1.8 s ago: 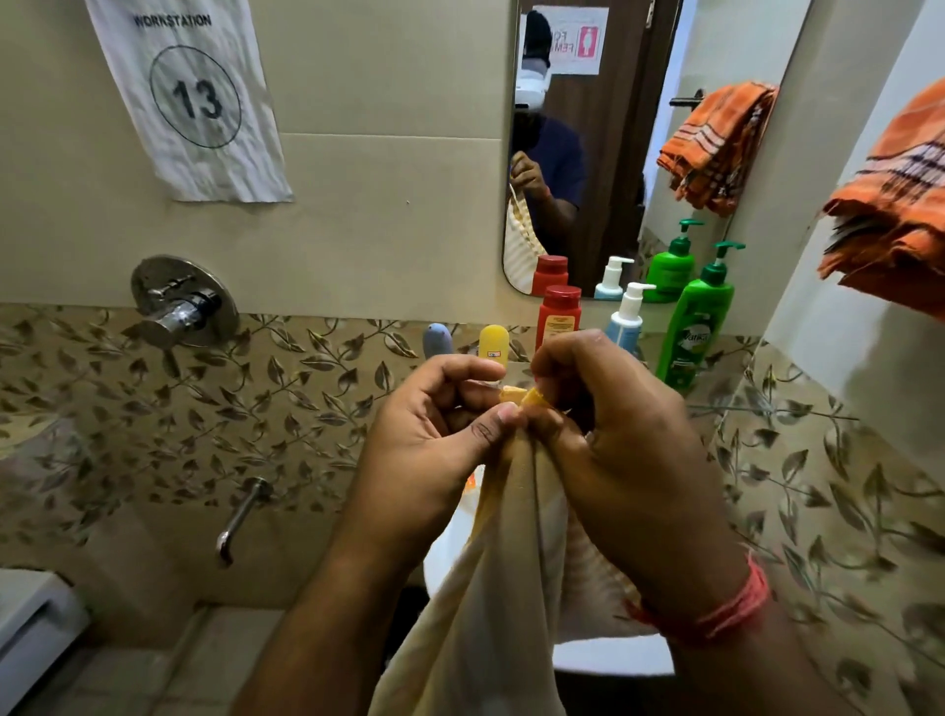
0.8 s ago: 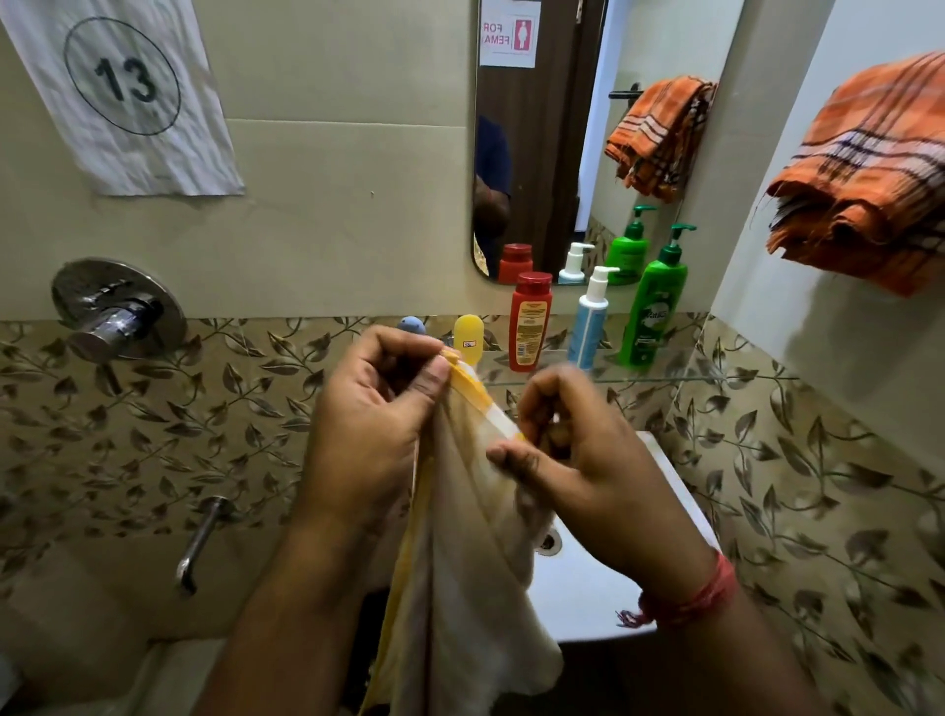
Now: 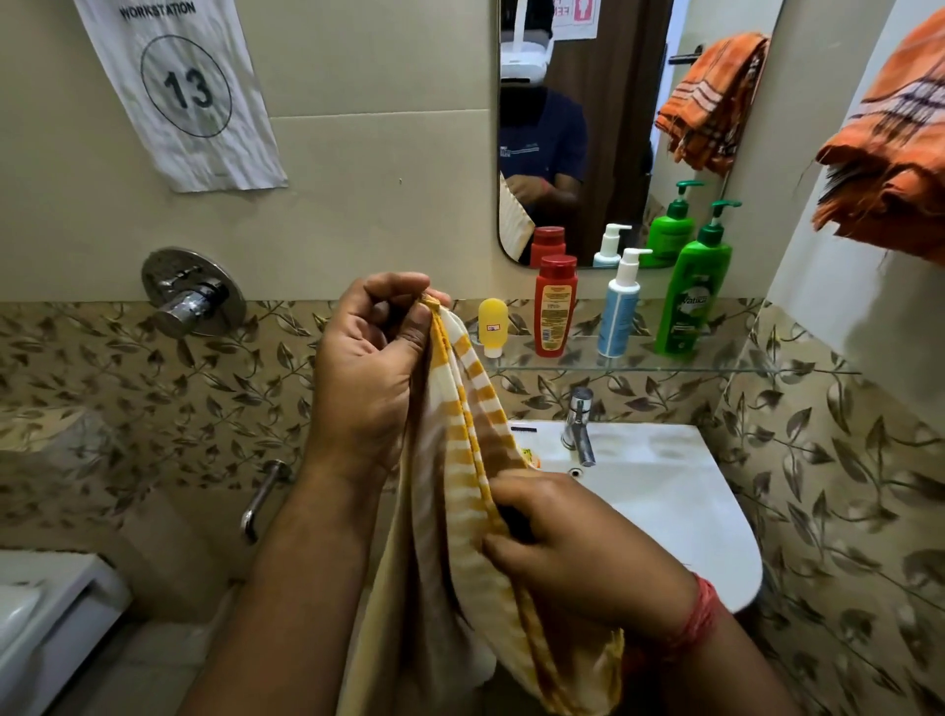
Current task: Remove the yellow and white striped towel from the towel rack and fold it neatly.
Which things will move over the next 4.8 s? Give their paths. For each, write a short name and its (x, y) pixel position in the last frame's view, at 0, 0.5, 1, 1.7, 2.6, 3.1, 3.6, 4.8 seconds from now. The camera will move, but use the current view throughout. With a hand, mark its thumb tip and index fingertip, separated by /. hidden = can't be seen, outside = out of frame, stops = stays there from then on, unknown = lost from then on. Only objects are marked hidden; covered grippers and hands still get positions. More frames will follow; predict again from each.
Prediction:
yellow and white striped towel: (465, 531) (482, 511) (621, 505) (607, 514) (674, 487) (664, 491) (654, 499) (597, 487)
left hand: (425, 305)/(422, 280) (320, 288)/(303, 269) (358, 305)/(344, 292) (368, 304)/(359, 291) (364, 238)/(357, 225) (470, 243)/(487, 226) (637, 291)/(642, 271) (541, 313)/(553, 277)
right hand: (469, 530)/(476, 528) (601, 528)/(610, 527) (808, 348)/(823, 370) (853, 353)/(848, 339) outside (875, 360)/(845, 323) (646, 323)/(662, 318) (636, 408)/(647, 404)

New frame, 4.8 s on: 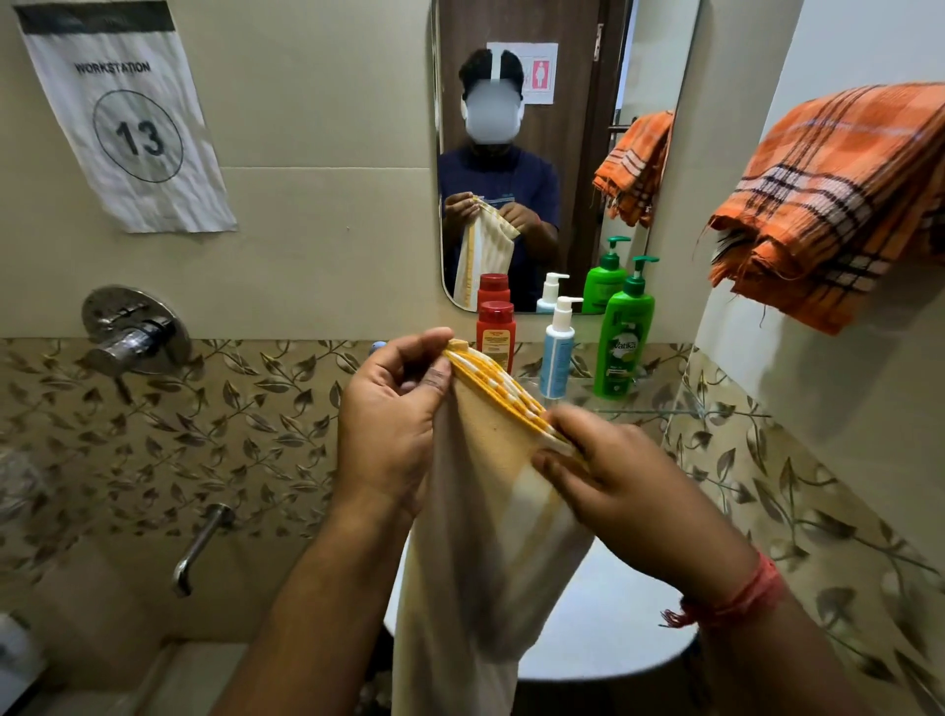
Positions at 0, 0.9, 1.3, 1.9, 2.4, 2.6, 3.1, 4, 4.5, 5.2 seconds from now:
yellow and white striped towel: (487, 531) (520, 514) (523, 505) (546, 464) (569, 419) (554, 465) (575, 490) (532, 490) (557, 500) (560, 454)
left hand: (445, 362)/(450, 329) (428, 353)/(433, 317) (429, 343)/(436, 307) (467, 294)/(488, 291) (511, 295)/(518, 296) (493, 280)/(507, 287) (514, 390)/(509, 353) (513, 366)/(466, 310) (495, 370)/(457, 318) (513, 349)/(522, 308)
right hand: (527, 454)/(534, 450) (636, 480)/(646, 461) (641, 415)/(638, 406) (665, 265)/(683, 217) (714, 286)/(643, 264) (621, 389)/(615, 347) (673, 346)/(634, 322) (624, 416)/(600, 391) (605, 387)/(614, 372) (621, 369)/(643, 317)

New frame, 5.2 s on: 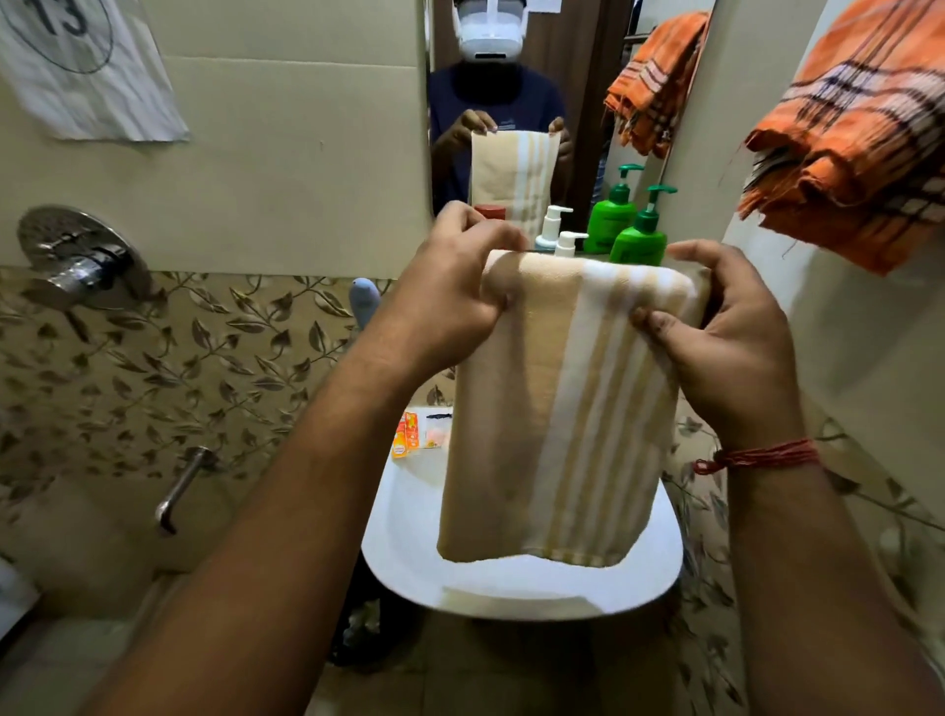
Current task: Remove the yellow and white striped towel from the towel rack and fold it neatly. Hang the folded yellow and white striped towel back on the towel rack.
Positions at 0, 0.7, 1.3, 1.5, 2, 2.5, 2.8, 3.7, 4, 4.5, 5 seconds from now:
yellow and white striped towel: (561, 406) (518, 349) (517, 374) (521, 376) (550, 402) (711, 378) outside outside outside outside outside
left hand: (513, 285)/(525, 236) (438, 219)/(433, 171) (445, 244)/(466, 196) (440, 241)/(462, 211) (451, 249)/(472, 238) (654, 125)/(656, 81) outside outside outside outside outside
right hand: (635, 311)/(666, 250) (613, 239)/(645, 177) (631, 263)/(613, 233) (632, 252)/(618, 240) (639, 236)/(633, 212) outside unknown

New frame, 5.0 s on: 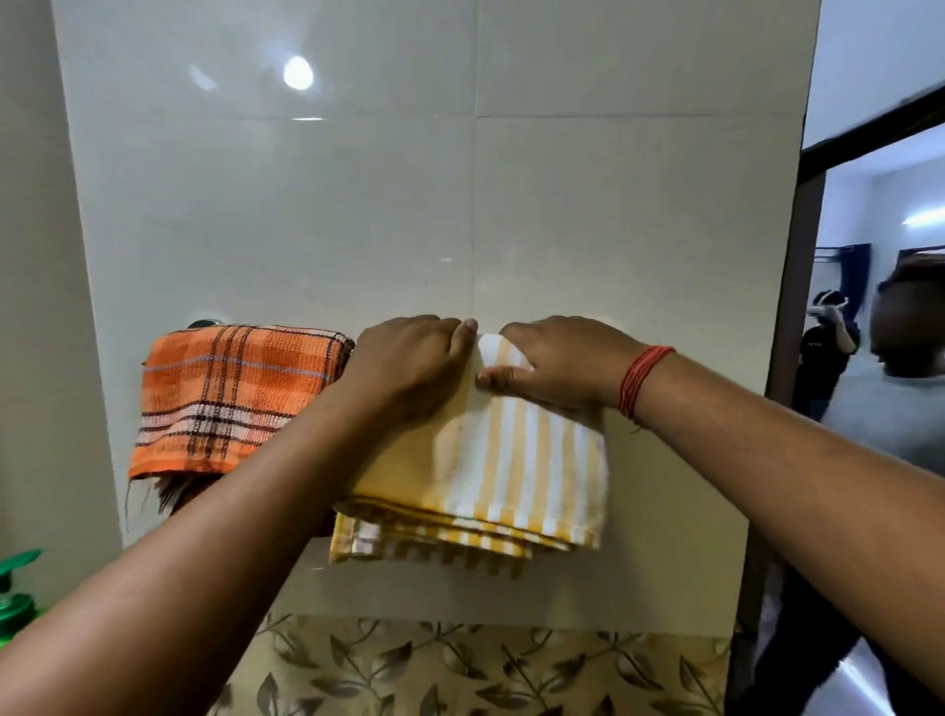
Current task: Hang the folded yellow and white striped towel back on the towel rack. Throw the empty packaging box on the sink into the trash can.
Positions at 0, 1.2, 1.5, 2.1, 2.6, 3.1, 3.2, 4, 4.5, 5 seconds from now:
left hand: (467, 319)/(458, 347) (461, 374)/(446, 326) (368, 372)/(352, 315) outside unknown
right hand: (477, 378)/(507, 358) (478, 366)/(497, 316) (404, 336)/(422, 298) (52, 558)/(65, 467) outside outside outside outside unknown

